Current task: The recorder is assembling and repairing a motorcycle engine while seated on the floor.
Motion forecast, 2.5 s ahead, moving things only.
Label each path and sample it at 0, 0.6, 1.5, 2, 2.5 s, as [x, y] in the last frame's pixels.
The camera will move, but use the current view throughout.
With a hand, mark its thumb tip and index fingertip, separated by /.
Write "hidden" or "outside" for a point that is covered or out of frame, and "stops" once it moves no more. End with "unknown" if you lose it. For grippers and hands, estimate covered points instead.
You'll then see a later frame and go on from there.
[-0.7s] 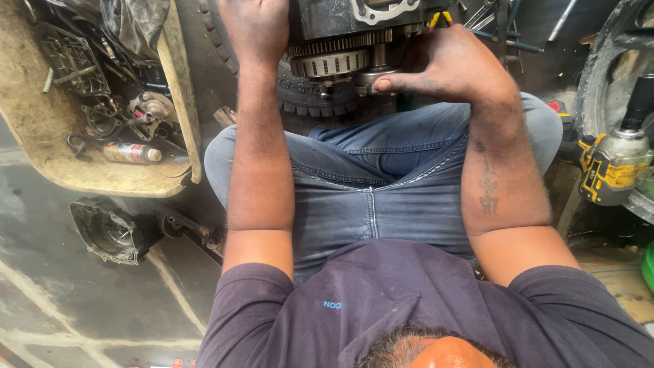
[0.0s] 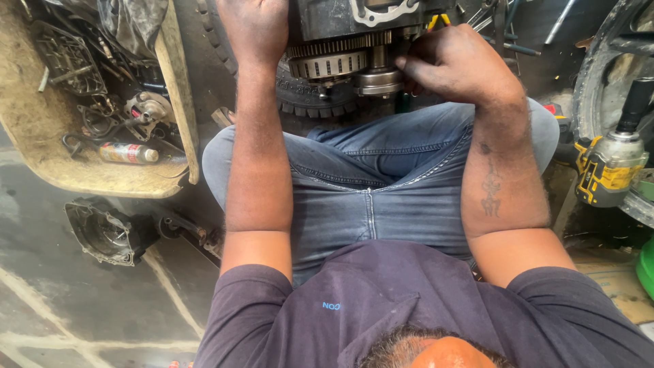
left hand: outside/[275, 7] outside/[275, 8] outside [347, 3]/outside unknown
right hand: [402, 60]/[403, 67] [401, 83]/[412, 69] [372, 88]/[387, 53] [376, 93]/[396, 68] [378, 91]/[385, 52]

